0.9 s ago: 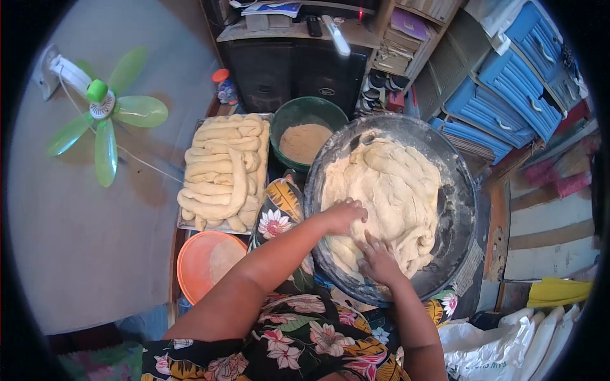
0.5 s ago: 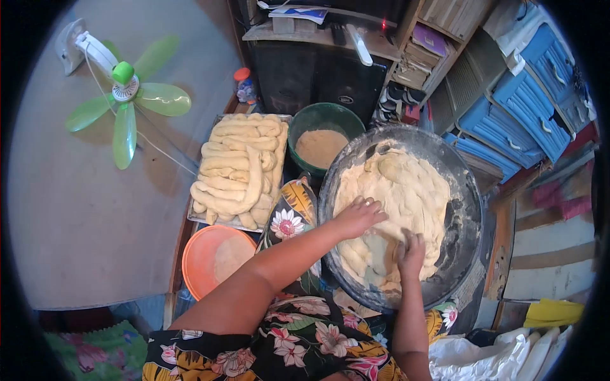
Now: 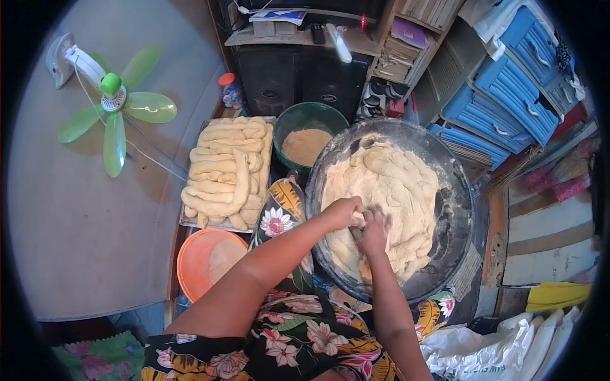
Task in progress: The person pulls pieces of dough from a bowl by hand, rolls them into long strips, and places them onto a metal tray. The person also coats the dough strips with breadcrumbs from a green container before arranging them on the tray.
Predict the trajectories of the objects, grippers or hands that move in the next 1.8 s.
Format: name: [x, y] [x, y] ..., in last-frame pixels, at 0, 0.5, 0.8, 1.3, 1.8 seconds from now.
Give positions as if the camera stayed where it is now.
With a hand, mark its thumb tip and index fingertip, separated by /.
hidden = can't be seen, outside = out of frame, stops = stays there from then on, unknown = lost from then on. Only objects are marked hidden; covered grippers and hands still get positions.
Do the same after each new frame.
long dough strip: [359, 219] [382, 215] [323, 150] [275, 127] [228, 145]
left hand: [359, 224]/[360, 210] [400, 219]/[394, 206] [252, 63]/[259, 70] [222, 84]/[221, 84] [218, 193]/[211, 192]
right hand: [356, 227]/[369, 206] [397, 195]/[390, 184] [390, 241]/[395, 229] [296, 112]/[307, 83] [247, 127]/[261, 107]

